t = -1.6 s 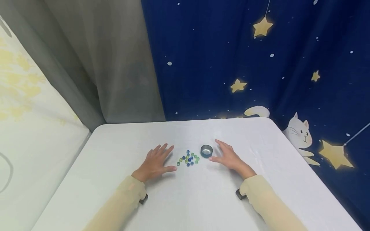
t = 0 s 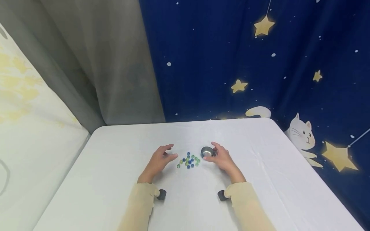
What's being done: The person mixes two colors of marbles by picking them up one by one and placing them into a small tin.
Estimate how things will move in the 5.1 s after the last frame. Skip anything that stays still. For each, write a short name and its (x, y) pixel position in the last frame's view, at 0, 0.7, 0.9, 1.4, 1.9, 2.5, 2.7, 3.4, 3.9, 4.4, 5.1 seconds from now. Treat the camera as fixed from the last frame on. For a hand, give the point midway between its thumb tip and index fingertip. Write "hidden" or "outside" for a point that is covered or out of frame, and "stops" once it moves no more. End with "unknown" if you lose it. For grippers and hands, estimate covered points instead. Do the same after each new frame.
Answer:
small round metal tin: (207, 153) (207, 152) (206, 152) (206, 153) (205, 154) (205, 156) (204, 156) (205, 159) stops
green glass marble: (179, 166) (179, 166) (179, 166) (179, 166) (179, 166) (179, 166) (179, 166) (179, 169) (181, 165) (184, 163) (188, 161)
left hand: (172, 150) (174, 156) (173, 157) (174, 161) (174, 164) (173, 166) (174, 166) (176, 170) (177, 167) (181, 164) (185, 162)
right hand: (205, 150) (204, 152) (203, 152) (203, 153) (202, 153) (201, 155) (201, 155) (203, 158) (202, 158) unknown

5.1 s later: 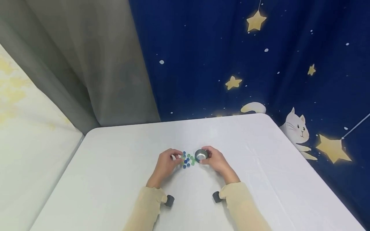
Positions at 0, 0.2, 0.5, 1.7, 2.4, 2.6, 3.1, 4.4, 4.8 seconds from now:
green glass marble: (183, 157) (185, 155) (188, 155) (196, 154) (201, 157) hidden hidden hidden hidden
left hand: (179, 157) (181, 156) (185, 156) (193, 156) (192, 155) (189, 155) (183, 155) (175, 160) (174, 162)

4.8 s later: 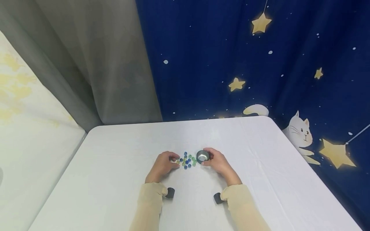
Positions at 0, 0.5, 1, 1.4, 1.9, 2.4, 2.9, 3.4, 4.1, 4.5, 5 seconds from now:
yellow-green glass marble: (178, 162) (178, 161) (178, 160) (177, 160) (178, 158) (182, 156) (185, 155) (190, 154) (194, 154) stops
left hand: (175, 162) (175, 163) (175, 162) (174, 161) (175, 159) (178, 157) (182, 156) (187, 155) (192, 155) stops

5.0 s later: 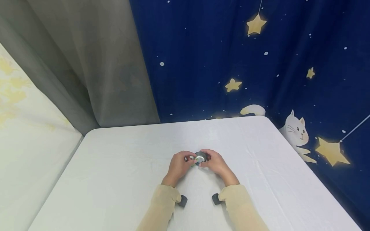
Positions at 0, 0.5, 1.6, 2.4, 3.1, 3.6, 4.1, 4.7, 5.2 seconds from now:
dark blue glass marble: (180, 163) (180, 163) (180, 163) (180, 163) (180, 161) (180, 159) (181, 158) (183, 156) (189, 156)
left hand: (192, 159) (187, 159) (177, 162) (176, 162) (176, 162) (176, 160) (177, 159) (179, 158) (185, 157)

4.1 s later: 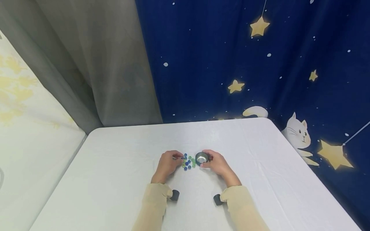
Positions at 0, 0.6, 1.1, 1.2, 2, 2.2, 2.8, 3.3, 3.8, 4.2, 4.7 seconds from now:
dark blue glass marble: (183, 158) (185, 156) (191, 156) (194, 157) (197, 156) (196, 156) (201, 159) hidden hidden hidden hidden
left hand: (179, 159) (181, 158) (187, 158) (189, 158) (194, 158) (193, 157) (191, 157) (189, 158) (185, 163) (182, 166) (180, 166)

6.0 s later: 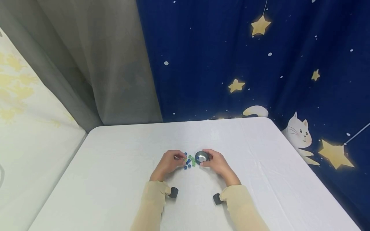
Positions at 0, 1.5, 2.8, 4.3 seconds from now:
yellow-green glass marble: (186, 158) (196, 158) (201, 158) hidden
left hand: (182, 161) (192, 158) (189, 157) (182, 168)

